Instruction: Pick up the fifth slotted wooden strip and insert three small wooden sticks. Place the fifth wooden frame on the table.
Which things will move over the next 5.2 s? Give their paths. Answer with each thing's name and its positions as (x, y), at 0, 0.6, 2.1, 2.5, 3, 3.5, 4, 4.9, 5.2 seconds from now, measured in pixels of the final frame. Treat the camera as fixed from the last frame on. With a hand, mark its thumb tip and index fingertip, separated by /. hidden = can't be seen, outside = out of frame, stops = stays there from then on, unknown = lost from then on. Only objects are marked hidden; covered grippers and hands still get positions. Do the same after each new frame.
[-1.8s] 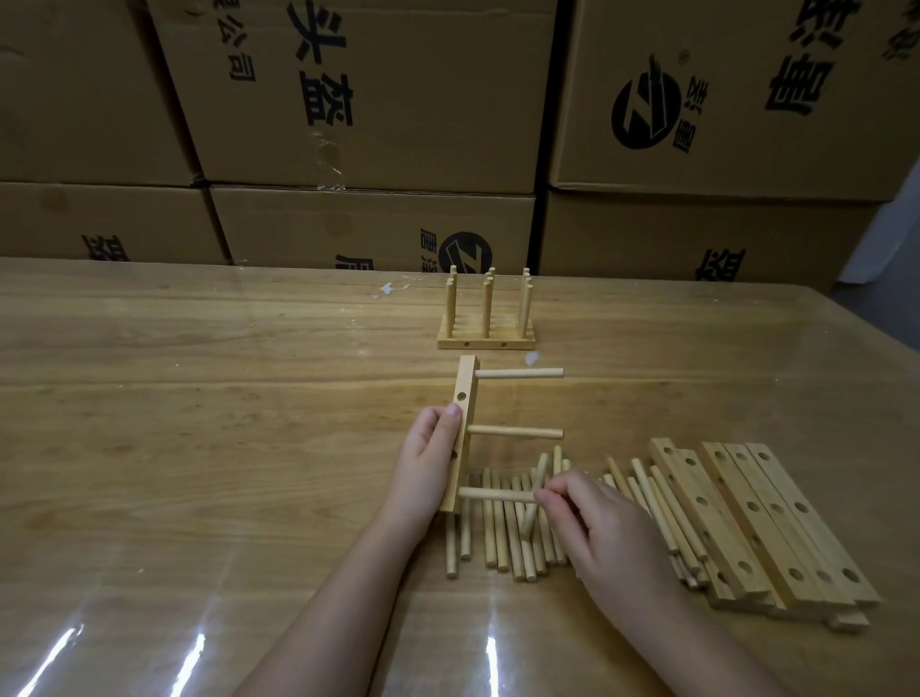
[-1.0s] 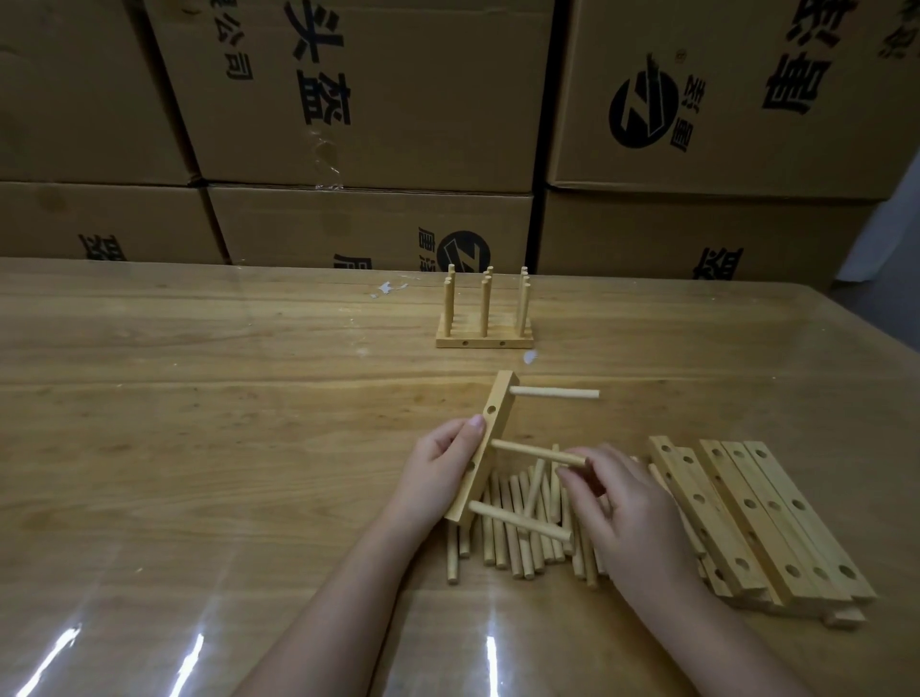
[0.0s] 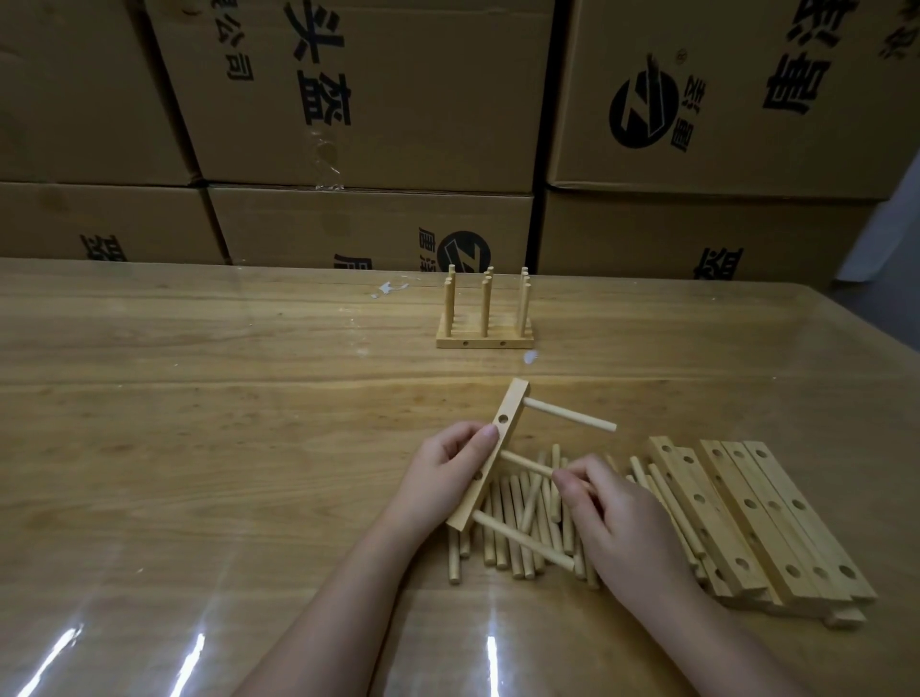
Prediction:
wooden frame with three pegs: (493, 453) (500, 464) (514, 435) (515, 444) (494, 390) (480, 374) (482, 347) stops
left hand: (494, 427)/(513, 439) (504, 436)/(516, 469) (483, 430)/(479, 423) (457, 460)/(457, 422) (442, 415)/(438, 387) (442, 372)/(438, 361) (447, 347)/(439, 333) (449, 390)/(457, 385) (487, 454)/(498, 442)
right hand: (561, 480)/(551, 492) (610, 445)/(591, 431) (592, 450)/(588, 432) (592, 445)/(587, 434) (597, 439)/(589, 423) (607, 435)/(578, 437) (607, 437)/(573, 439) (583, 452)/(575, 428) (618, 458)/(613, 431)

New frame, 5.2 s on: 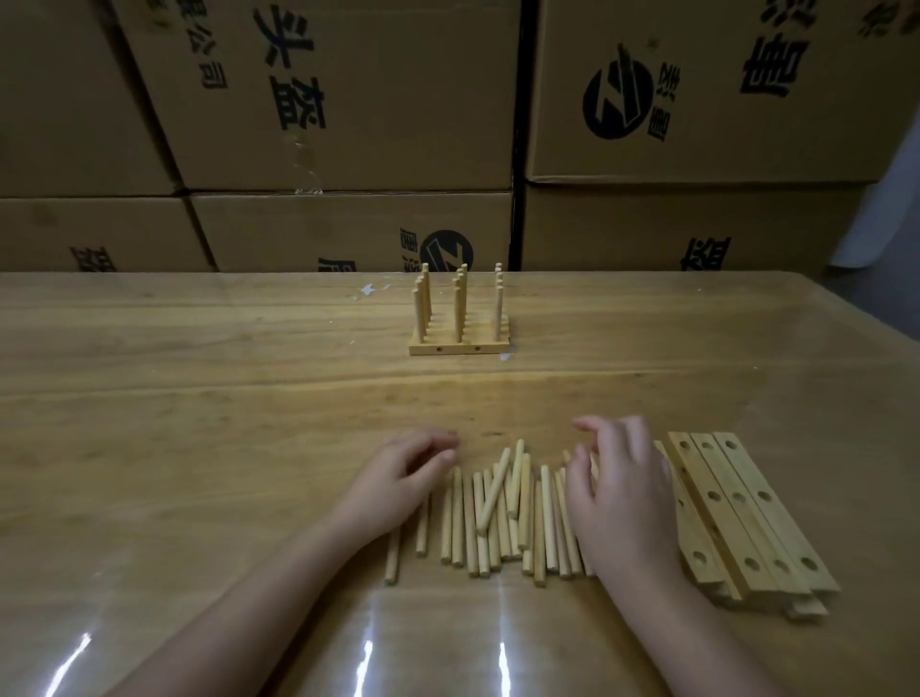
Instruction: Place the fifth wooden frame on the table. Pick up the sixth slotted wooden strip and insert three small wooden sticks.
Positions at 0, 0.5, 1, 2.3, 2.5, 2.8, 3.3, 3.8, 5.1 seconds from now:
wooden strip with holes: (687, 514) (665, 504) (548, 485) (378, 451) (379, 452) (384, 451) (435, 487) (435, 494) (421, 474)
small wooden stick: (394, 550) (394, 550) (394, 550) (405, 545) (418, 553) (459, 483) (528, 466) (533, 470) (490, 409)
left hand: (450, 452)/(463, 439) (461, 441)/(485, 432) (475, 465)/(492, 463) (375, 405)/(419, 405) (378, 406)/(422, 407) (377, 403)/(422, 404) (458, 441)/(478, 423) (460, 446)/(486, 433) (430, 422)/(459, 414)
right hand: (577, 452)/(572, 424) (624, 493)/(624, 421) (541, 452)/(528, 413) (398, 635)/(427, 608) (423, 649)/(415, 582) (462, 522)/(454, 499) (511, 460)/(504, 451) (516, 462)/(508, 459) (564, 433)/(543, 420)

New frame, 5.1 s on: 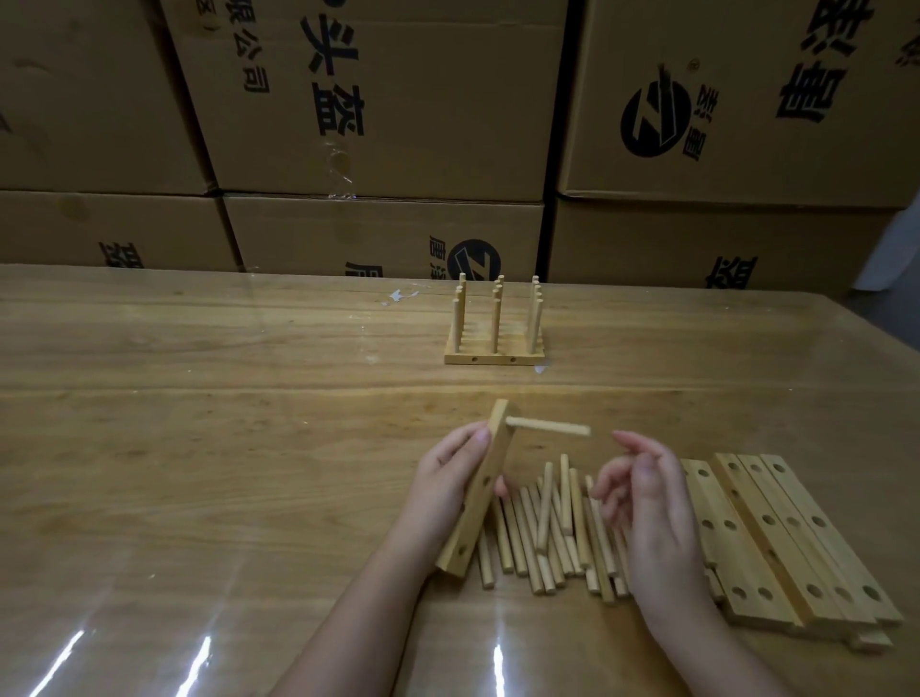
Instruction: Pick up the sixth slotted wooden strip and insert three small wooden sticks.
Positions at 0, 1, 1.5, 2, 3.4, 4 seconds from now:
wooden strip with holes: (479, 487) (473, 472) (476, 490) (476, 493) (483, 498) (438, 462)
small wooden stick: (548, 425) (511, 381) (550, 415) (557, 431) (569, 448) (468, 371)
small wooden stick: (545, 506) (558, 497) (546, 502) (545, 505) (548, 515) (469, 416)
left hand: (488, 436)/(512, 428) (468, 418)/(494, 429) (491, 430)/(523, 450) (495, 435)/(520, 452) (507, 443)/(528, 452) (430, 410)/(462, 424)
right hand: (636, 454)/(605, 439) (543, 510)/(549, 497) (534, 511)/(529, 501) (539, 512)/(521, 489) (528, 516)/(519, 495) (550, 502)/(563, 457)

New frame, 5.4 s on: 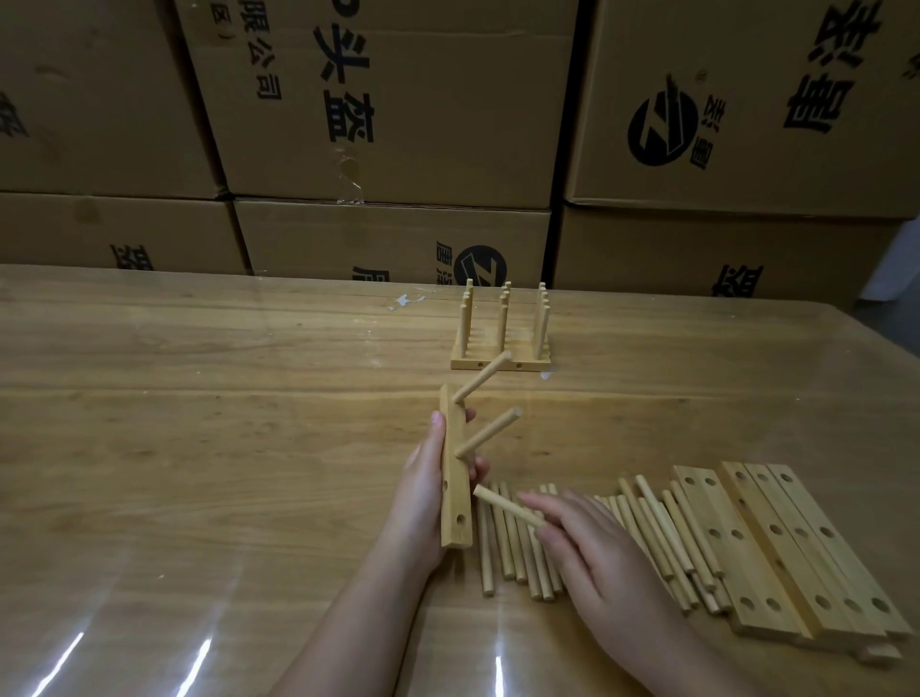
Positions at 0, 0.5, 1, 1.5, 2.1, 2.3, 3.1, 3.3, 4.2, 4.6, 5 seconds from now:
small wooden stick: (483, 377) (501, 391) (519, 404) (528, 415) (527, 414) (528, 414) (505, 399) stops
small wooden stick: (489, 433) (501, 450) (516, 466) (524, 473) (524, 474) (523, 473) (506, 455) stops
small wooden stick: (520, 512) (501, 539) (507, 539) (511, 543) (514, 547) (513, 546) (504, 525) stops
left hand: (446, 413)/(483, 417) (453, 413)/(486, 417) (464, 417)/(493, 424) (465, 418)/(495, 423) (467, 421)/(495, 424) (465, 418)/(492, 420) (449, 414)/(476, 420) stops
right hand: (532, 528)/(503, 496) (515, 551)/(487, 525) (522, 546)/(491, 527) (516, 550)/(488, 533) (512, 552)/(487, 535) (507, 555)/(482, 528) (546, 518)/(536, 514) (546, 518)/(533, 515) (549, 527)/(543, 531) (549, 527)/(545, 536) (542, 525)/(539, 526)

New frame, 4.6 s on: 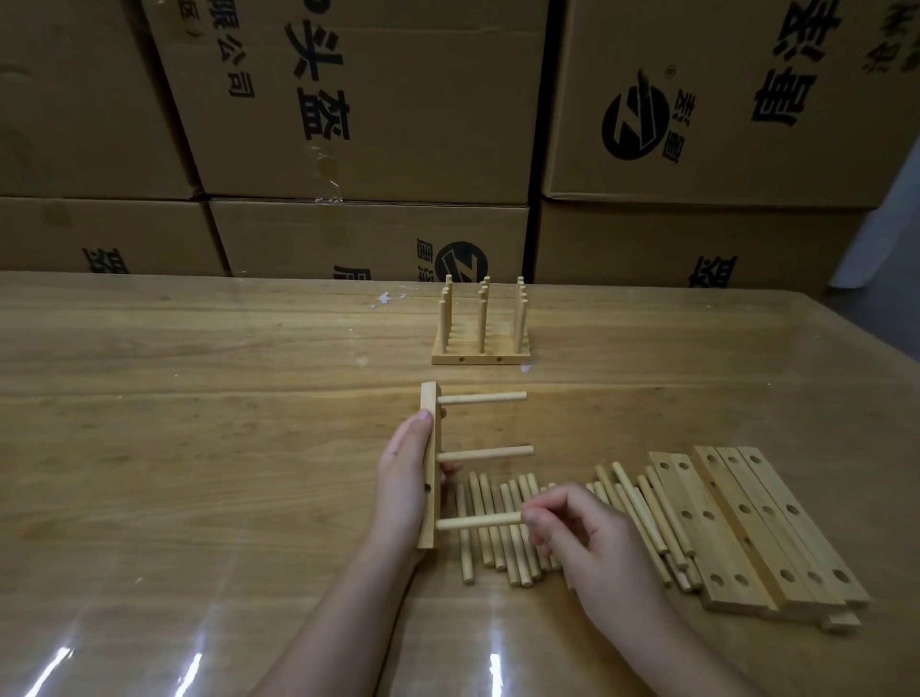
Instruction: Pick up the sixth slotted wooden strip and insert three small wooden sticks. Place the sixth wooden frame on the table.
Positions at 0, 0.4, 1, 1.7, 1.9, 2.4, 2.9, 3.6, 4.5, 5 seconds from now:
wooden strip with holes: (430, 464) (427, 460) (455, 475) (459, 476) (458, 476) (477, 490) (461, 464) (513, 448) (505, 457) (480, 391)
small wooden stick: (482, 398) (482, 392) (529, 421) (532, 422) (531, 421) (550, 443) (488, 375) (466, 382) (449, 402) (437, 359)
small wooden stick: (486, 453) (483, 449) (516, 483) (522, 486) (522, 484) (540, 509) (504, 434) (521, 391) (506, 405) (481, 356)
small wooden stick: (484, 520) (482, 516) (505, 552) (509, 553) (508, 553) (520, 580) (522, 503) (580, 400) (563, 408) (524, 353)
left hand: (425, 412)/(455, 417) (426, 408)/(456, 412) (466, 421)/(493, 425) (469, 423)/(498, 427) (466, 423)/(495, 425) (491, 439)/(516, 435) (450, 416)/(479, 419) (469, 436)/(468, 416) (441, 450)/(439, 424) (436, 391)/(423, 378)
right hand: (525, 515)/(521, 523) (516, 512)/(514, 514) (540, 493)/(524, 471) (572, 476)/(551, 490) (586, 461)/(592, 438) (592, 461)/(581, 446) (617, 451)/(589, 430) (582, 455)/(578, 440) (575, 457)/(569, 438) (563, 468)/(551, 467)

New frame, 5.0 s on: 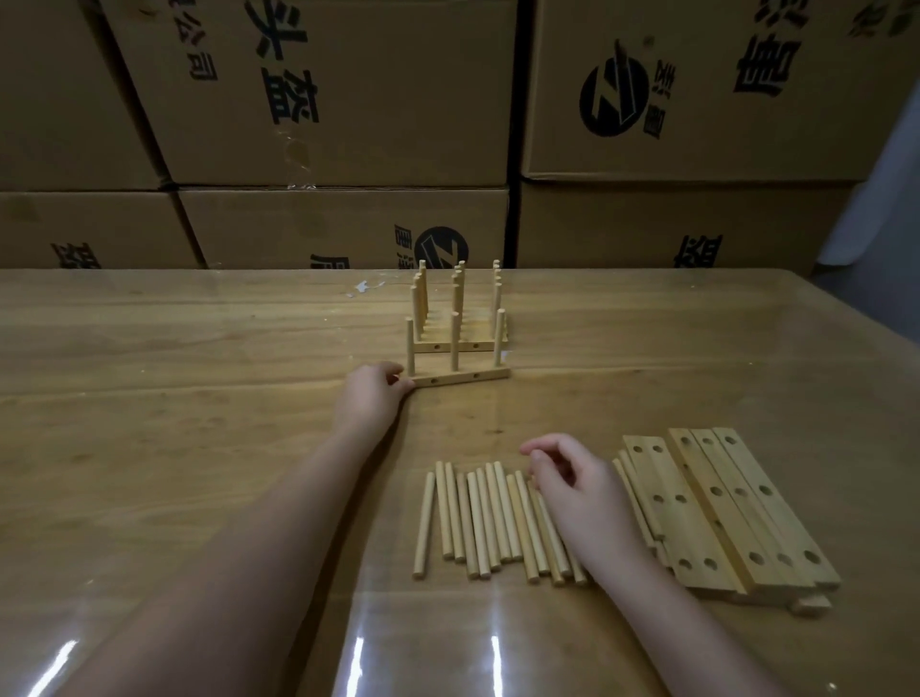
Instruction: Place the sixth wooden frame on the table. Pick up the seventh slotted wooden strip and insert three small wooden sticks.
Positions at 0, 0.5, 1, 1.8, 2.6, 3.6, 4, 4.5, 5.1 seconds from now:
wooden strip with holes: (454, 378) (461, 353) (455, 352) stops
wooden strip with holes: (717, 507) (717, 507) (717, 507) (717, 507) (730, 509) (444, 496) (359, 458) (362, 461) (373, 470)
small wooden stick: (410, 346) (420, 320) (416, 317) stops
small wooden stick: (454, 342) (462, 319) (456, 318) stops
small wooden stick: (499, 338) (503, 319) (497, 319) (499, 313) stops
small wooden stick: (424, 525) (424, 525) (424, 525) (424, 525) (424, 525) (424, 525) (424, 525) (451, 455) (457, 426)
left hand: (410, 380)/(398, 366) (418, 350)/(409, 346) (423, 347)/(402, 357) (433, 347)/(402, 347) (429, 459)/(441, 460) (414, 430)/(437, 442) (360, 403)/(391, 414) (365, 406)/(381, 392) (389, 423)/(410, 402)
right hand: (531, 455)/(518, 454) (526, 457)/(511, 457) (525, 459)/(510, 459) (522, 456)/(507, 456) (701, 469)/(713, 454) (419, 460)/(441, 464) (419, 556)/(376, 530) (456, 475)/(458, 461) (476, 451)/(467, 433)

